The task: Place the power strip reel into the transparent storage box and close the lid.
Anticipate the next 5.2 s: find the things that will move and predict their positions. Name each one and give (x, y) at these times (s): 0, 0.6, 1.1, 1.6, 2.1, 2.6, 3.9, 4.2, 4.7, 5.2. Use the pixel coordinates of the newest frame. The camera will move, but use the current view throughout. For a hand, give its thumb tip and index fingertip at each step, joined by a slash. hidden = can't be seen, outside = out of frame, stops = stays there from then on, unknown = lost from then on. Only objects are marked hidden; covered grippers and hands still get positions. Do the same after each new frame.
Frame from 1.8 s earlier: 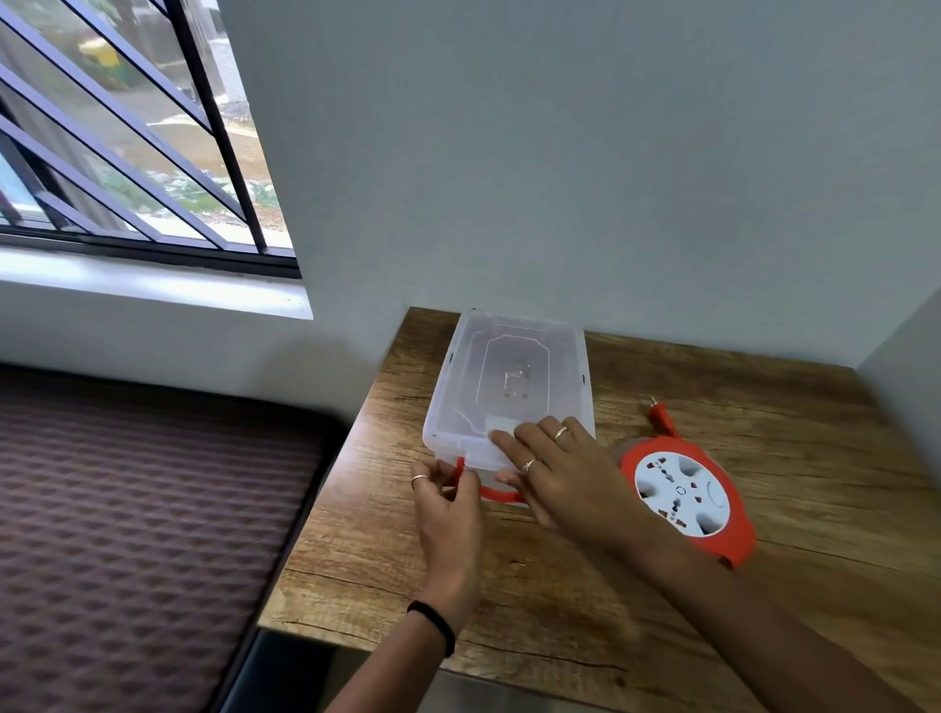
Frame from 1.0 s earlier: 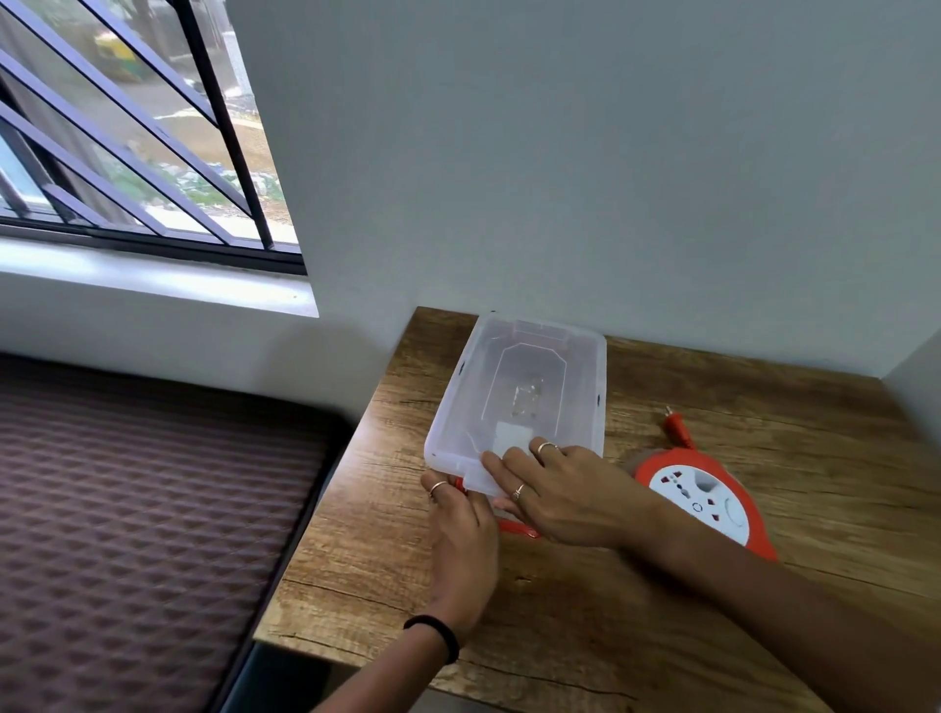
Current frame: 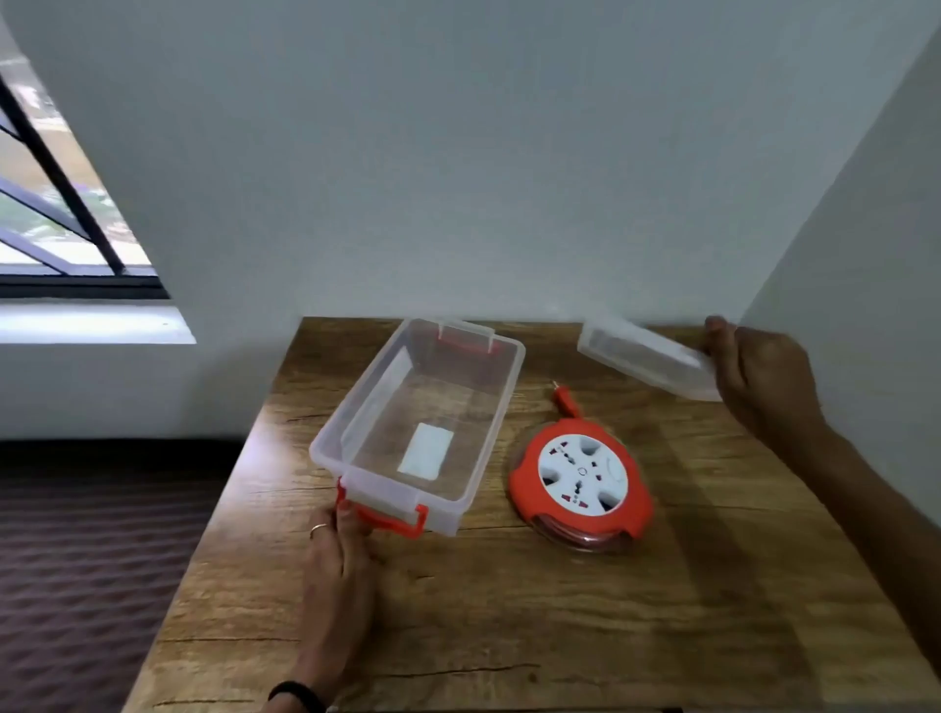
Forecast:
transparent plastic lid: (657, 360) (717, 462) (720, 465) (720, 465) (720, 465) (720, 465) (720, 465) (717, 469) (694, 451) (495, 405)
red and white power strip reel: (581, 479) (581, 479) (586, 478) (617, 432) (466, 383) (430, 419) (424, 431) stops
left hand: (343, 501)/(361, 499) (434, 539)/(460, 571) (549, 473)/(532, 474) (593, 423)/(560, 400) (420, 384)/(407, 388) (425, 383)/(417, 409) (681, 448)/(647, 407) (734, 494)/(706, 477) (647, 438)/(649, 404) (422, 370)/(416, 346)
right hand: (717, 318)/(708, 357) (760, 530)/(755, 537) (637, 437)/(633, 442) (636, 397)/(624, 397) (499, 348)/(486, 326) (447, 379)/(431, 348) (697, 440)/(695, 426) (796, 502)/(793, 497) (764, 498)/(757, 475) (564, 425)/(558, 419)

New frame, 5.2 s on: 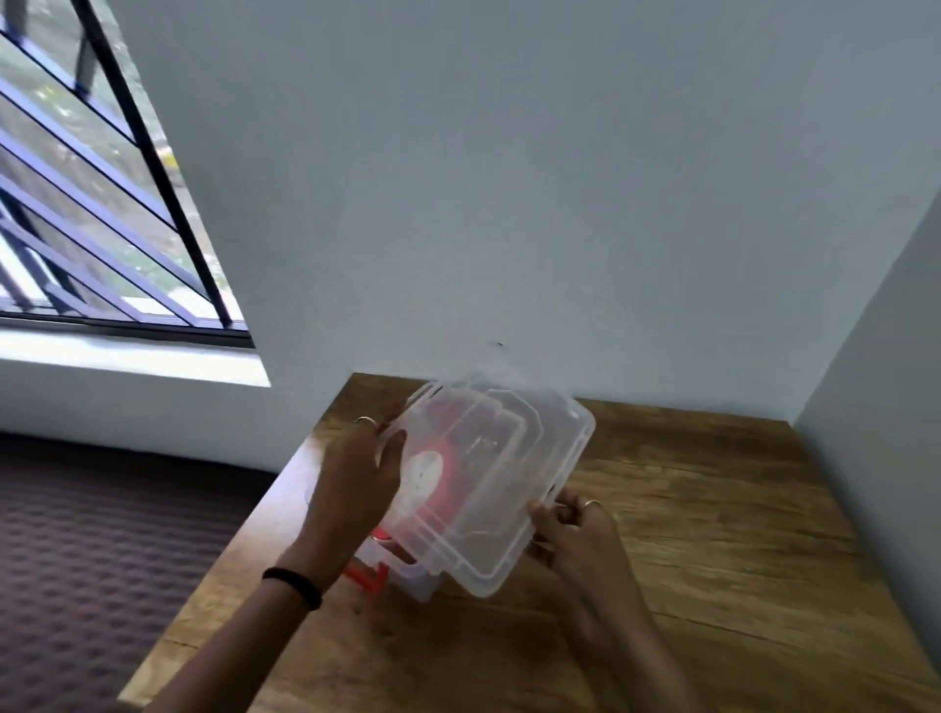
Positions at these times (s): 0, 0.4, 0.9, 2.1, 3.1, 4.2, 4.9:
transparent plastic lid: (478, 473) (427, 471) (423, 470) (427, 473) (438, 491) (426, 508) (429, 505)
transparent storage box with red latches: (431, 485) (431, 485) (431, 485) (420, 488) (432, 503) (420, 517) (423, 515)
left hand: (399, 432)/(401, 410) (347, 447)/(359, 422) (336, 454)/(347, 436) (439, 362)/(422, 390) (459, 374)/(437, 398) (464, 400)/(469, 397) (451, 401)/(449, 388)
right hand: (530, 503)/(530, 496) (462, 483)/(467, 474) (451, 489)/(474, 459) (404, 543)/(412, 547) (524, 398)/(509, 423) (471, 398)/(470, 405) (438, 414)/(446, 393)

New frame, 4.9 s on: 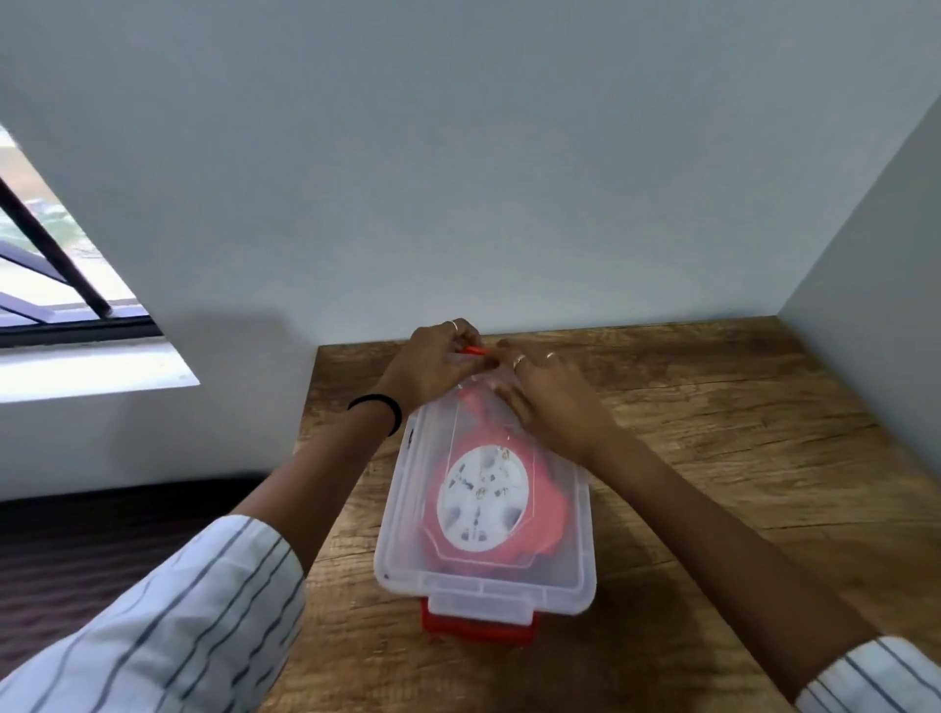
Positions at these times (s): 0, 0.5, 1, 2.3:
transparent plastic lid: (488, 485) (492, 472) (490, 471) (446, 432)
transparent storage box with red latches: (488, 500) (489, 489) (487, 490) (446, 451)
left hand: (492, 362)/(481, 347) (446, 378)/(437, 363) (430, 375)/(422, 397) (374, 390)/(373, 412)
right hand: (494, 383)/(489, 354) (528, 598)/(499, 549) (482, 617)/(489, 565) (436, 502)/(437, 504)

